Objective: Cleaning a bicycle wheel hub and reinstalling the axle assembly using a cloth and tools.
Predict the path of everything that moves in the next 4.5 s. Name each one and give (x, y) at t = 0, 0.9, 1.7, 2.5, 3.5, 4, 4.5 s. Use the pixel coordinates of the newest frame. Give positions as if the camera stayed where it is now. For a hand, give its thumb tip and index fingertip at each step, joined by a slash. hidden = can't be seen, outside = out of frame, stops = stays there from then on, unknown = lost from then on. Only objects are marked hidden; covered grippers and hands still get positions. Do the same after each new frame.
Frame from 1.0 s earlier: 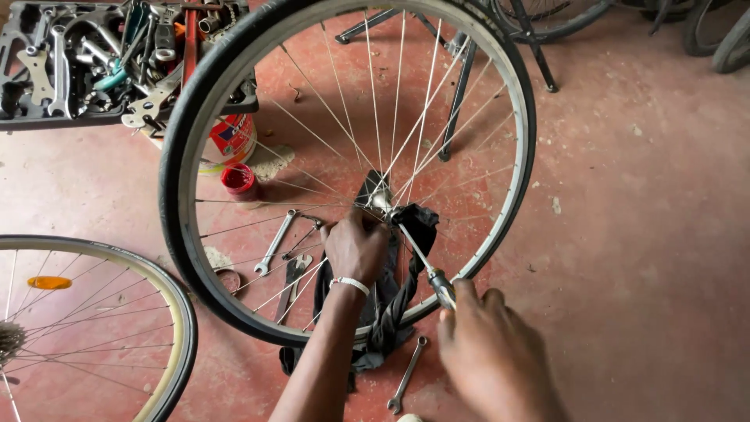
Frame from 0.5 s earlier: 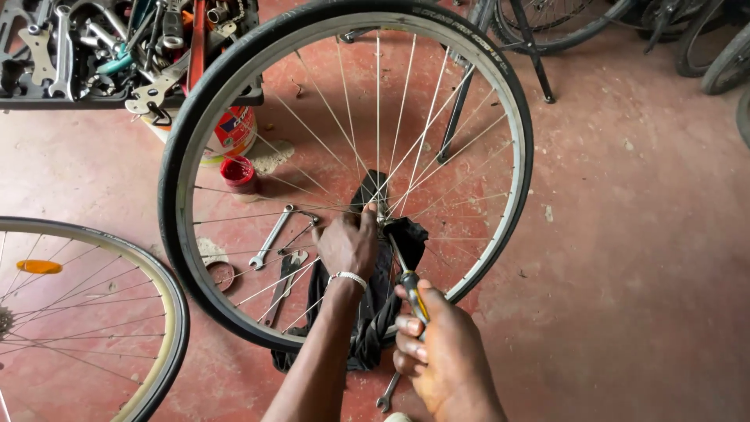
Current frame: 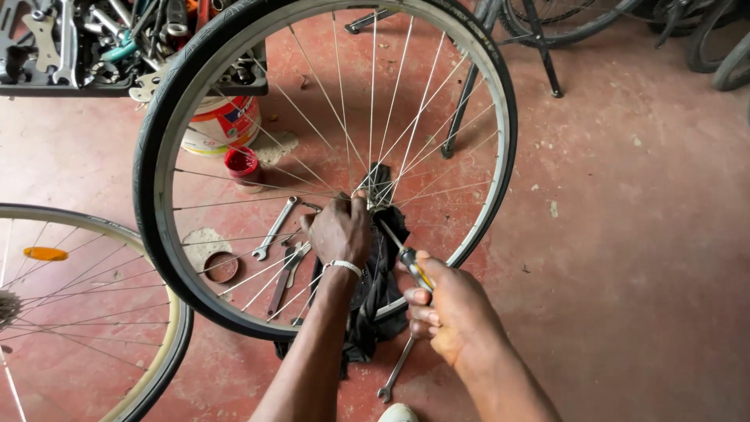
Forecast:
bicycle wheel with black tire and silver rim: (327, 162) (414, 153) (363, 156) (371, 139) (366, 155) (375, 162) (365, 154)
screwdriver with black and yellow handle: (408, 258) (430, 241) (446, 269) (439, 277) (444, 293) (441, 296) (435, 294)
left hand: (358, 188)/(357, 219) (417, 225)/(410, 227) (399, 206)/(388, 213) (400, 213)/(391, 204) (389, 205)/(383, 200) (394, 208)/(388, 205) (385, 208)/(379, 205)
right hand: (420, 257)/(406, 268) (432, 229)/(420, 245) (446, 293)/(446, 293) (426, 246)/(417, 259) (436, 290)/(416, 286) (431, 282)/(413, 284) (424, 270)/(404, 267)

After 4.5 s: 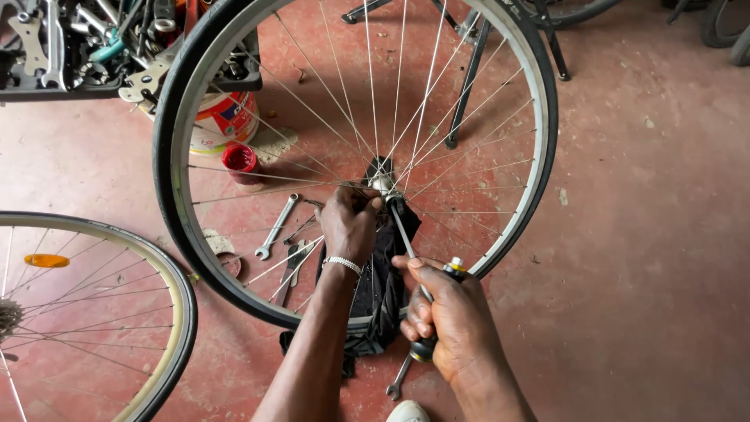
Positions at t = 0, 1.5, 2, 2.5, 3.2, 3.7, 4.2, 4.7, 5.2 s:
bicycle wheel with black tire and silver rim: (356, 147) (335, 169) (380, 172) (383, 164) (369, 218) (366, 203) (367, 203) (383, 204) (388, 210)
black cloth: (381, 281) (423, 277) (421, 284) stops
screwdriver with black and yellow handle: (429, 291) (544, 242) (605, 263) (573, 236) (439, 242) (445, 240) (441, 235) (431, 227) (413, 220)
left hand: (379, 201)/(373, 199) (350, 184)/(357, 196) (363, 184)/(365, 193) (370, 176)/(368, 188) (375, 189)/(379, 191) (356, 185)/(362, 173) (355, 184)/(363, 171) (371, 188)/(376, 174) (390, 196)/(397, 188)
right hand: (417, 266)/(397, 263) (537, 208)/(536, 219) (604, 237)/(599, 242) (569, 212)/(567, 223) (452, 239)/(458, 226) (473, 268)/(473, 245) (465, 266)/(465, 240) (443, 253)/(448, 228) (420, 238)/(426, 219)

